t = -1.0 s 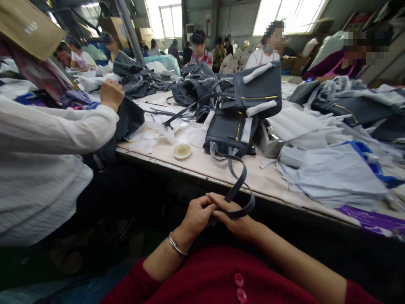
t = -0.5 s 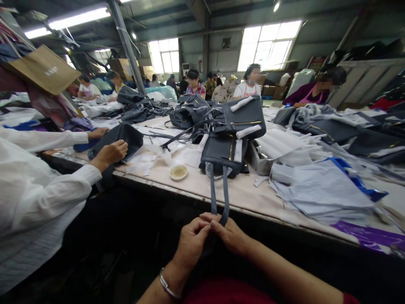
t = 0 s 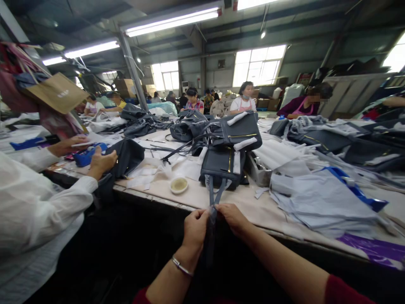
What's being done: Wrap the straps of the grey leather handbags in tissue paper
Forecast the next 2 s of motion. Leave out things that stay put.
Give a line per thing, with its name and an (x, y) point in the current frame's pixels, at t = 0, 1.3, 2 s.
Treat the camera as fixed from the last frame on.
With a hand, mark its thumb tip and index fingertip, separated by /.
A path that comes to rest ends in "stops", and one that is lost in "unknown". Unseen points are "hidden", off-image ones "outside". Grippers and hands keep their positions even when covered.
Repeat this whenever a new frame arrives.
translucent tissue strap sleeves: (212, 218) (219, 193) (215, 182)
left hand: (212, 210)/(211, 214) (211, 187)/(213, 189) (209, 179)/(203, 176)
right hand: (216, 204)/(215, 211) (229, 185)/(228, 189) (221, 174)/(222, 175)

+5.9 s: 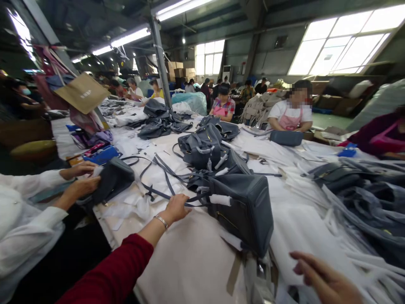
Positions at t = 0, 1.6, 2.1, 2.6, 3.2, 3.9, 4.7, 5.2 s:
grey leather handbag with gold zipper: (242, 209) (240, 217) (199, 241) (200, 247) stops
left hand: (190, 209)/(189, 201) (89, 196)/(93, 199) unknown
right hand: (281, 269)/(277, 260) (244, 240)/(243, 235) (216, 247)/(216, 250) outside outside outside outside outside

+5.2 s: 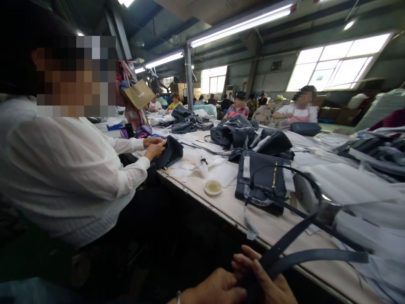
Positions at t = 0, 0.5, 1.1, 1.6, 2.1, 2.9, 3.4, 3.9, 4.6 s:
translucent tissue strap sleeves: hidden (186, 169) (186, 169) (186, 169) (189, 170) (193, 198) (192, 196) (199, 200) (227, 214)
left hand: (248, 299)/outside (231, 244)/(235, 246) (206, 184)/(204, 183) (191, 171)/(189, 172) (185, 173)/(185, 174) (190, 187)/(188, 190) (193, 199)/(189, 199) (196, 201)/(196, 201) (220, 220)/(219, 221)
right hand: (260, 255)/(246, 247) (271, 234)/(266, 225) unknown

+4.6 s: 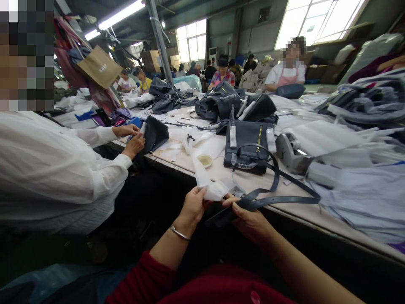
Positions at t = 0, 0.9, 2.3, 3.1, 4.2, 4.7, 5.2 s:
translucent tissue strap sleeves: (208, 179) (225, 227) (235, 217) (238, 228) (236, 230) (233, 229) (235, 234)
left hand: (208, 187)/(207, 188) (199, 191)/(198, 190) (241, 215)/(238, 223) (248, 231)/(243, 238) (244, 227)/(242, 238) (242, 222)/(243, 231) (248, 229)/(249, 235)
right hand: (233, 205)/(226, 205) (273, 244)/(267, 250) (258, 217)/(249, 215) (266, 204)/(261, 203) (264, 203)/(257, 205) (253, 219)/(252, 228) (244, 220)/(243, 224)

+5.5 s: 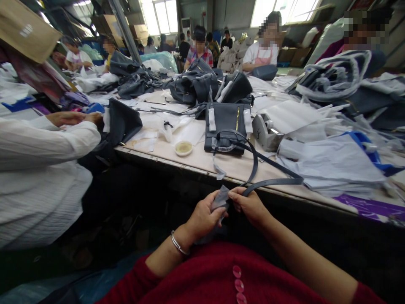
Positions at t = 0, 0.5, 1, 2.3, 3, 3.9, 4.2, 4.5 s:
translucent tissue strap sleeves: (220, 203) (216, 202) (214, 205) (217, 211) (218, 213) (216, 212) (217, 209) (220, 209)
left hand: (226, 209)/(223, 193) (228, 205)/(224, 202) (212, 204)/(213, 209) (223, 205)/(223, 209) (225, 206)/(226, 211) (222, 205)/(221, 214) (223, 204)/(221, 213) (224, 207)/(223, 216)
right hand: (229, 193)/(231, 199) (225, 200)/(228, 210) (229, 195)/(229, 200) (271, 169)/(255, 176) (255, 172)/(242, 177) (267, 170)/(254, 173) (231, 194)/(232, 203) (242, 182)/(238, 187)

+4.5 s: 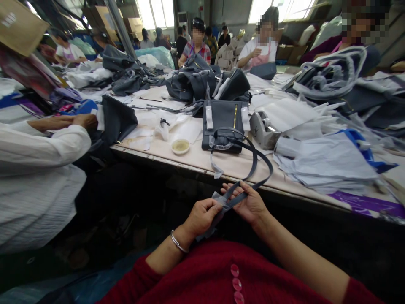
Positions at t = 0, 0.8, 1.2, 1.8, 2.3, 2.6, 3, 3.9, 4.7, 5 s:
translucent tissue strap sleeves: (218, 208) (213, 207) (213, 188) (211, 169) (219, 157) (219, 162) (219, 159) (220, 144) (218, 142) (218, 141)
left hand: (222, 206)/(221, 215) (217, 197)/(219, 204) (215, 184)/(217, 190) (212, 165)/(212, 173) (221, 150)/(219, 156) (221, 156)/(217, 149) (217, 159)/(219, 149) (211, 142)/(212, 141) (214, 131)/(212, 127) (206, 134)/(202, 132)
right hand: (240, 180)/(235, 185) (248, 158)/(237, 159) (215, 174)/(213, 180) (215, 151)/(212, 155) (227, 150)/(230, 143) (225, 159)/(226, 162) (228, 155)/(229, 159) (231, 140)/(229, 142) (227, 131)/(226, 131) (238, 161)/(237, 160)

